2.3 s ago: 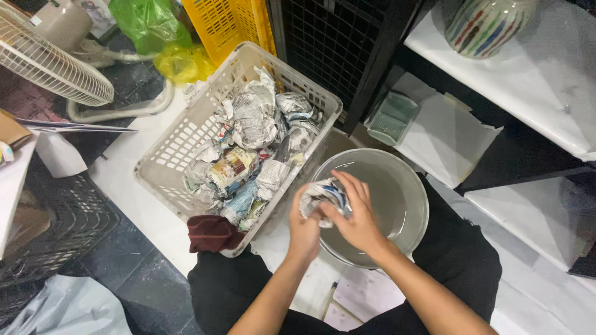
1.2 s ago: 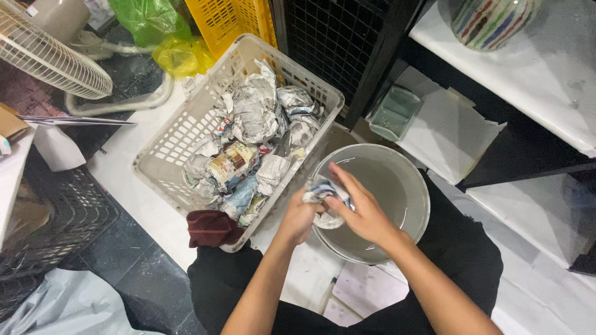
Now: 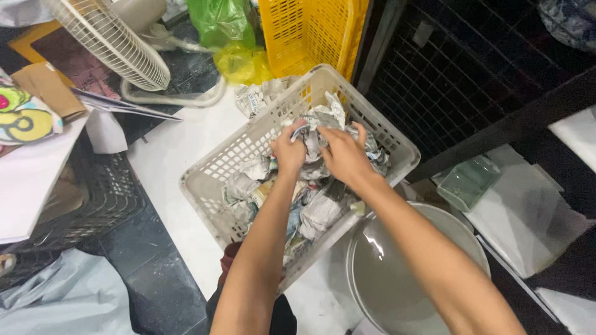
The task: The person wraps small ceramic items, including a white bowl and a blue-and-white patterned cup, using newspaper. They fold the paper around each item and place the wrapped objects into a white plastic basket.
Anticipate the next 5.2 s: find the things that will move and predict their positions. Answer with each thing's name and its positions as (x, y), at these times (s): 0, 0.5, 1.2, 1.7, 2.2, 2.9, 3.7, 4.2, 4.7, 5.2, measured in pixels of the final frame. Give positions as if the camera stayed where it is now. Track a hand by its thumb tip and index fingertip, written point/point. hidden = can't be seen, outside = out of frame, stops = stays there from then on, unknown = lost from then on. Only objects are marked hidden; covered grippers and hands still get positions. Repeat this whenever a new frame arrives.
crumpled newspaper sheet: (253, 173) (253, 173) (253, 175) (250, 169) (261, 177) (256, 166) (250, 177) (239, 184) (242, 181) (350, 220)
left hand: (298, 137)/(301, 121) (296, 143)/(293, 133) (262, 179)/(247, 175) (244, 168)/(232, 172) (262, 179)/(254, 174) (258, 173)/(257, 157) (242, 184)/(234, 180) (244, 215)/(242, 211) (242, 179)/(244, 175) (355, 244)/(349, 204)
right hand: (323, 147)/(320, 128) (316, 139)/(311, 133) (268, 205)/(268, 188) (272, 204)/(278, 162) (260, 202)/(267, 161) (272, 170)/(264, 151) (264, 186)/(265, 182) (267, 187)/(269, 186) (266, 197)/(261, 167) (355, 234)/(358, 205)

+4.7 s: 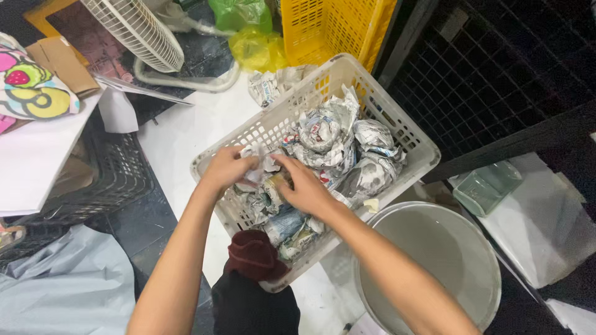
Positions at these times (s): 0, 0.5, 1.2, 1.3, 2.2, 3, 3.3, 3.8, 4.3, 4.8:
crumpled newspaper sheet: (255, 167) (368, 214) (426, 259) (413, 250) (405, 247) (409, 258) (417, 261) (431, 248) (421, 243) (438, 251)
left hand: (254, 165)/(256, 161) (373, 241)/(369, 199) (423, 280)/(415, 222) (419, 267)/(407, 221) (391, 231)/(399, 224) (395, 249)/(394, 225) (399, 260)/(409, 230) (417, 266)/(419, 259) (393, 240)/(392, 233) (424, 277)/(433, 257)
right hand: (279, 185)/(275, 154) (372, 231)/(377, 201) (442, 263)/(445, 254) (436, 264)/(442, 257) (442, 266)/(441, 239) (413, 291)/(427, 239) (428, 268)/(430, 238) (431, 246)/(424, 232) (438, 255)/(448, 232) (427, 257)/(437, 235)

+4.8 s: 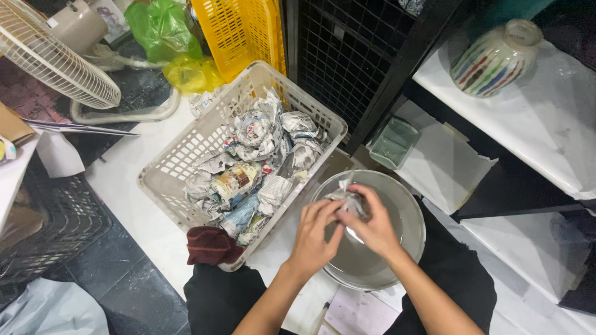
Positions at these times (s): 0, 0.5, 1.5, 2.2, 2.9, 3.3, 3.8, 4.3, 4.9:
crumpled newspaper sheet: (347, 201) (333, 199) (313, 182) (321, 197) (357, 205) (348, 256) (368, 263) (388, 242) (366, 225)
left hand: (341, 223)/(339, 203) (326, 209)/(320, 201) (295, 196)/(300, 181) (298, 197)/(305, 187) (313, 210)/(320, 203) (342, 228)/(349, 224) (337, 217)/(342, 217) (360, 251)/(360, 239) (348, 231)/(346, 224)
right hand: (345, 210)/(347, 190) (351, 216)/(356, 209) (377, 202)/(383, 197) (378, 228)/(374, 229) (391, 261)/(417, 219) (388, 252)/(415, 211) (394, 239)/(387, 233) (429, 224)/(423, 220) (383, 264)/(379, 236)

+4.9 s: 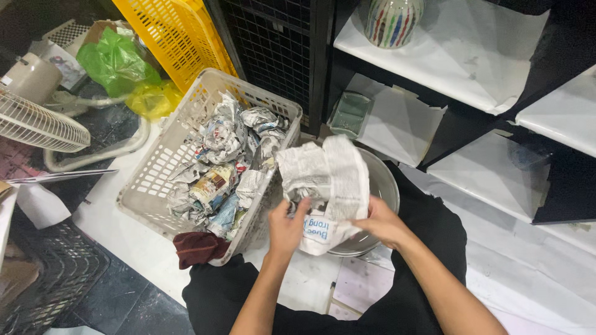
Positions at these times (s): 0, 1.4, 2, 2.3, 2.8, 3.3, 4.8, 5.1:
crumpled newspaper sheet: (324, 193) (379, 201) (448, 240) (458, 250) (456, 255) (454, 237) (432, 238) (429, 236)
blue-and-white patterned cup: hidden outside outside outside outside (468, 284) (449, 289) (444, 287)
left hand: (307, 200)/(305, 196) (362, 232)/(355, 193) (457, 280)/(448, 214) (455, 290)/(445, 219) (451, 303)/(438, 224) (444, 311)/(434, 232) (425, 307)/(427, 298) (425, 306)/(428, 297)
right hand: (346, 224)/(341, 201) (423, 238)/(428, 211) (472, 285)/(485, 260) outside outside (451, 311)/(468, 257) (428, 313)/(442, 260) (426, 309)/(440, 264)

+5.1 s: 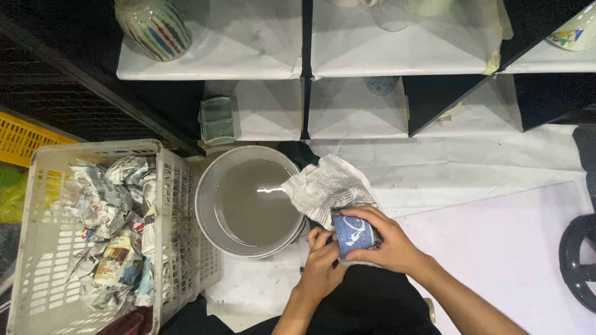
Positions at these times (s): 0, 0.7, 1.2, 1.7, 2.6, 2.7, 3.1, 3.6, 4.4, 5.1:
crumpled newspaper sheet: (330, 194) (333, 197) (334, 199) (334, 202) (341, 208) (339, 207) (333, 211) (332, 210) (341, 210) (341, 212)
left hand: (352, 257)/(350, 248) (361, 257)/(355, 238) (357, 251)/(354, 241) (349, 243)/(349, 241) (354, 253)/(352, 243) (353, 252)/(353, 245) (345, 250)/(361, 244) (329, 266)/(326, 258) (332, 252)/(337, 239) (340, 245)/(349, 240)
right hand: (348, 262)/(344, 215) (347, 260)/(345, 216) (374, 268)/(374, 238) (375, 231)/(386, 218) (379, 243)/(375, 236) (380, 247)/(371, 239) (371, 254)/(365, 229) (369, 249)/(363, 231) (369, 247)/(362, 229) (363, 251)/(358, 232)

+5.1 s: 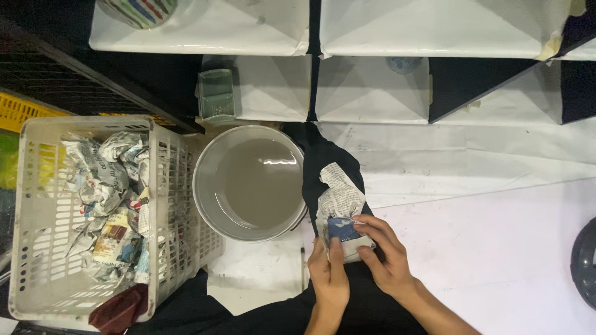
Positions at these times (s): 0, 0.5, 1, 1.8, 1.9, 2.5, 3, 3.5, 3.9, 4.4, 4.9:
crumpled newspaper sheet: (341, 205) (339, 200) (339, 206) (340, 212) (340, 212) (340, 212) (340, 213) (337, 211) (341, 210) (341, 222) (343, 223)
left hand: (337, 240)/(347, 235) (332, 225)/(347, 228) (326, 248)/(325, 237) (326, 230)/(320, 226) (326, 229)/(320, 225) (329, 227)/(329, 221) (332, 213)/(329, 202) (347, 238)/(337, 220) (352, 219)/(346, 213) (346, 224)/(341, 220) (346, 229)/(341, 223)
right hand: (361, 247)/(357, 227) (356, 250)/(353, 228) (347, 274)/(348, 235) (349, 258)/(349, 226) (349, 257)/(347, 230) (348, 258)/(352, 223) (346, 245)/(347, 220) (350, 215)/(347, 217) (355, 203)/(347, 199) (352, 212)/(355, 182) (360, 203)/(355, 201)

